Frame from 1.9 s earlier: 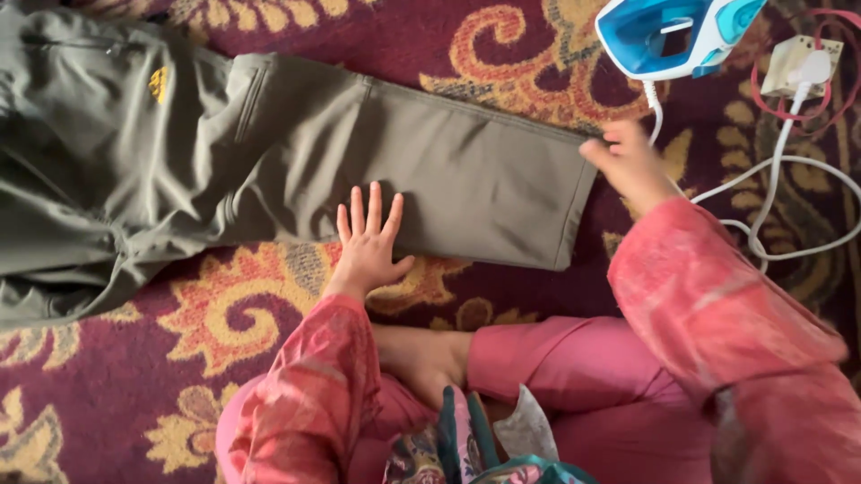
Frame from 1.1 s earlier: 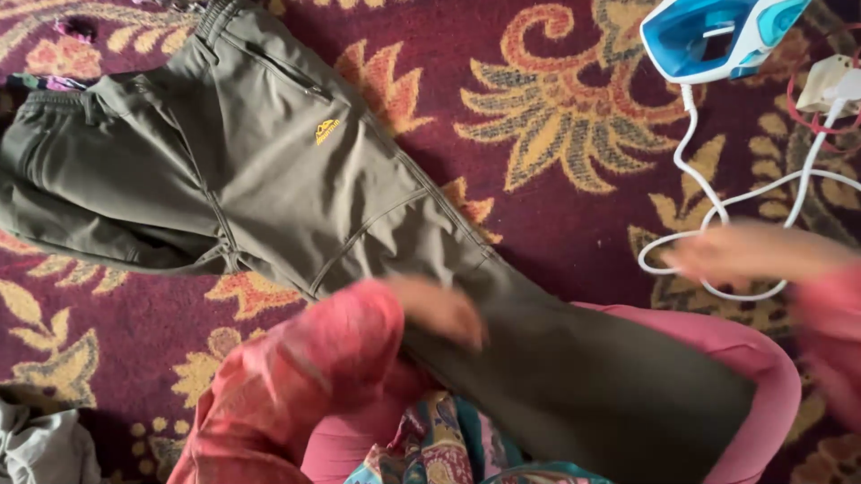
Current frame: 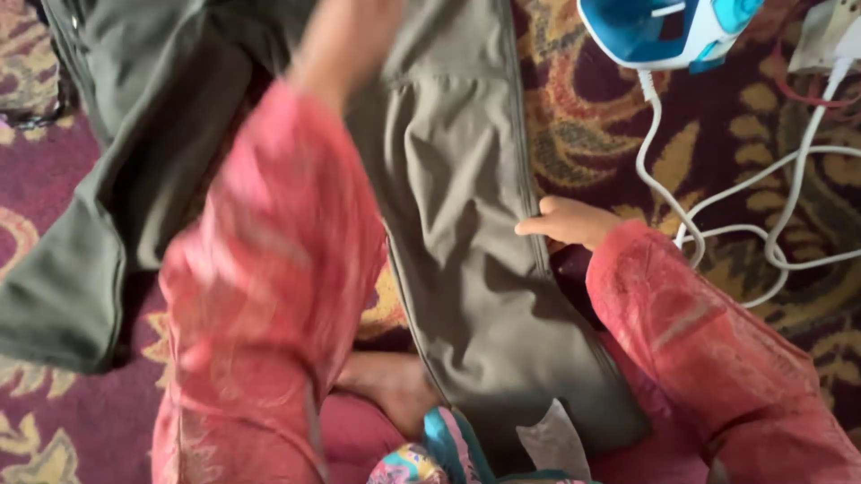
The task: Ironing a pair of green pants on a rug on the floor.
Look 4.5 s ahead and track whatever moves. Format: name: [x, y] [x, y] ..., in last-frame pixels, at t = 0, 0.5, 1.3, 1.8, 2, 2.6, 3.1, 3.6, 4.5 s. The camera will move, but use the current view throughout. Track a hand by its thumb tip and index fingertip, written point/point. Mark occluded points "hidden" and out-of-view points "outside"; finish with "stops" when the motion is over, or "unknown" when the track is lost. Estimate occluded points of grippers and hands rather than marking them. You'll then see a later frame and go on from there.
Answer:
olive green pants: [437, 114] [432, 148] [430, 118] [418, 108] [431, 106] [418, 112] [403, 117] [404, 127] [435, 152]
left hand: [371, 52]/[365, 36] [422, 289]/[419, 281] [422, 192]/[384, 157] [248, 45]/[240, 53] [214, 46]/[198, 35] [294, 78]/[286, 99] [278, 98]/[238, 54] [395, 117]/[357, 69] [428, 274]/[395, 262]
right hand: [509, 229]/[539, 230] [527, 256]/[553, 245] [469, 209]/[471, 159] [369, 256]/[373, 197] [390, 248]/[376, 210] [383, 254]/[390, 232] [393, 248]/[402, 234] [422, 139]/[414, 88] [553, 223]/[575, 210]

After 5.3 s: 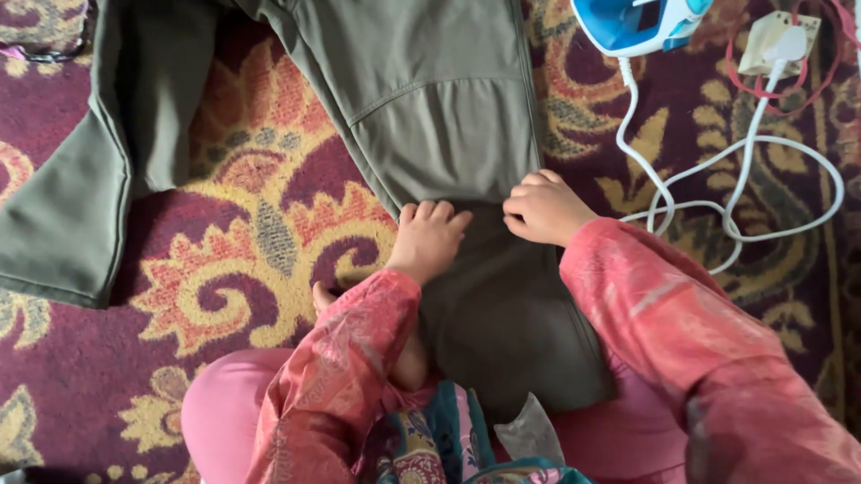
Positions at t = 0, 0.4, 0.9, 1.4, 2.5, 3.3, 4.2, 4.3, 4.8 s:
olive green pants: [430, 101] [431, 100] [413, 84] stops
blue and white steam iron: [635, 23] [635, 23] [640, 17] [517, 166] [443, 140] [412, 134] [424, 131] [453, 107] [540, 96]
left hand: [459, 238]/[466, 219] [463, 211]/[477, 196] [430, 249]/[437, 237] [417, 260]/[432, 227] [423, 275]/[431, 264] [426, 279]/[431, 265] [428, 270]/[432, 255] [430, 259]/[436, 253] [501, 217]/[500, 212]
right hand: [509, 218]/[516, 216] [502, 213]/[510, 213] [650, 16]/outside [507, 209]/[512, 173] [431, 171]/[432, 132] [380, 148]/[400, 109] [406, 156]/[417, 114] [431, 134]/[448, 88] [537, 123]/[549, 60]

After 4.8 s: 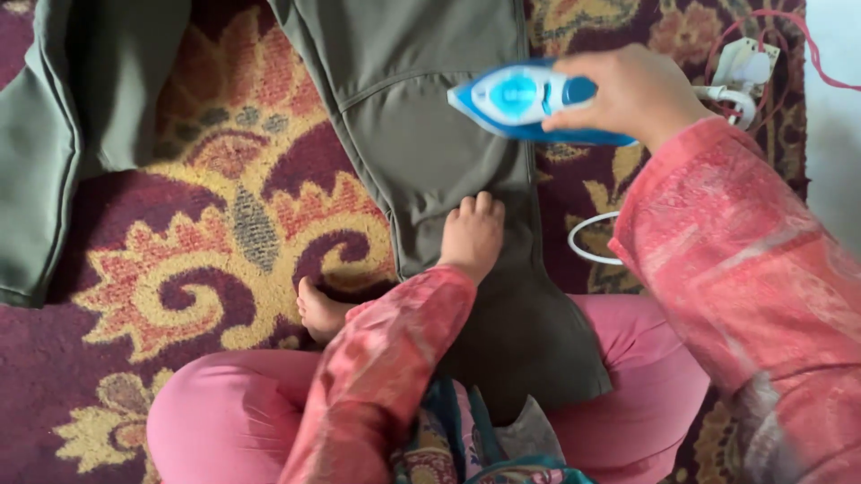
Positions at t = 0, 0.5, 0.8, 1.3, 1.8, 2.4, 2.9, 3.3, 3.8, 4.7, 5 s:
olive green pants: [417, 87] [433, 89] [432, 90] [430, 89] [426, 92] [426, 92] [426, 92] [426, 92] [426, 92] [409, 150] [408, 136]
blue and white steam iron: [545, 101] [555, 156] [533, 163] [499, 172] [473, 184] [535, 162] [496, 184] [632, 84] [643, 66] stops
left hand: [493, 218]/[491, 213] [368, 116]/[346, 89] [357, 97]/[344, 86] [350, 114]/[329, 113] [386, 199]/[376, 214] [381, 199]/[371, 219] [382, 199]/[368, 220] [382, 198]/[370, 219] [376, 201]/[366, 207] [397, 279]/[396, 277] [401, 206]/[409, 186]
right hand: [548, 128]/[560, 66] [544, 198]/[542, 157] [528, 205]/[520, 166] [491, 205]/[501, 178] [464, 196]/[475, 158] [518, 151]/[552, 129] [486, 194]/[509, 157] [645, 82]/[690, 61] [609, 106]/[642, 87] [534, 258]/[550, 266] [507, 197]/[529, 189]

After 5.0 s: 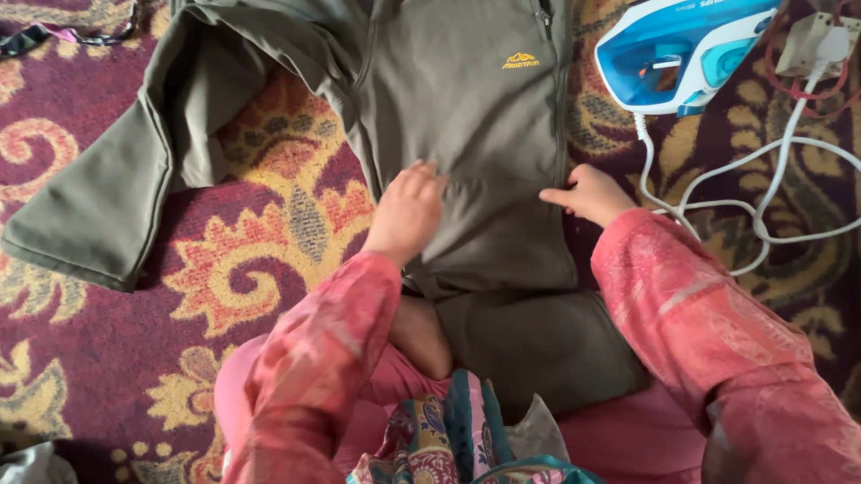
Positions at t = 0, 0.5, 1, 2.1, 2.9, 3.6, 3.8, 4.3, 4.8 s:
blue and white steam iron: [679, 54] [679, 54] [679, 54] [679, 54] [614, 58] [411, 122] [397, 154] [380, 145] [416, 73]
left hand: [436, 204]/[443, 185] [460, 236]/[473, 201] [459, 234]/[474, 199] [434, 117]/[404, 73] [399, 245]/[398, 206] [401, 235]/[399, 216] [400, 233]/[395, 229] [354, 195]/[350, 202] [413, 208]/[394, 158]
right hand: [542, 195]/[567, 188] [526, 220]/[531, 213] [509, 256]/[511, 254] [496, 133]/[511, 84] [603, 81]/[628, 64] [395, 107]/[427, 118] [377, 135]/[403, 142] [372, 122]/[391, 138] [410, 49]/[428, 87]

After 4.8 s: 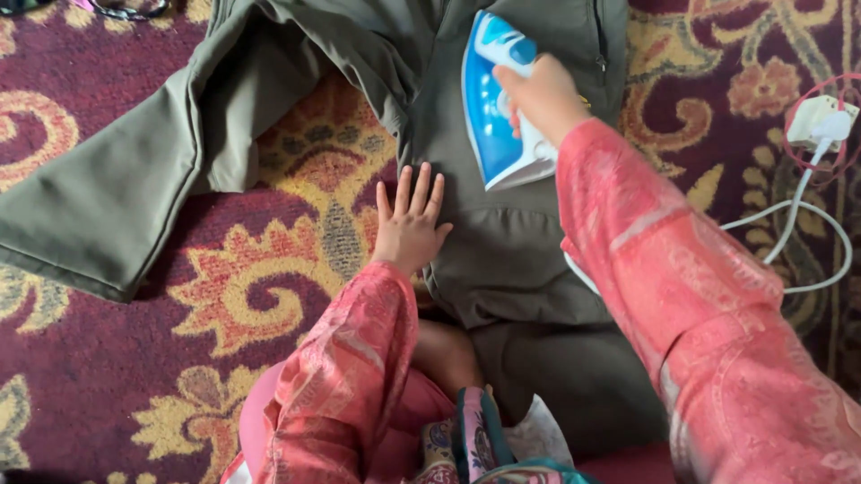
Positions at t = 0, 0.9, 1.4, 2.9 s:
blue and white steam iron: [504, 101] [565, 142] [631, 124] [730, 110]
right hand: [497, 75]/[512, 116] [559, 133]/[560, 134] [623, 102]/[646, 133] [727, 106]/[751, 110]

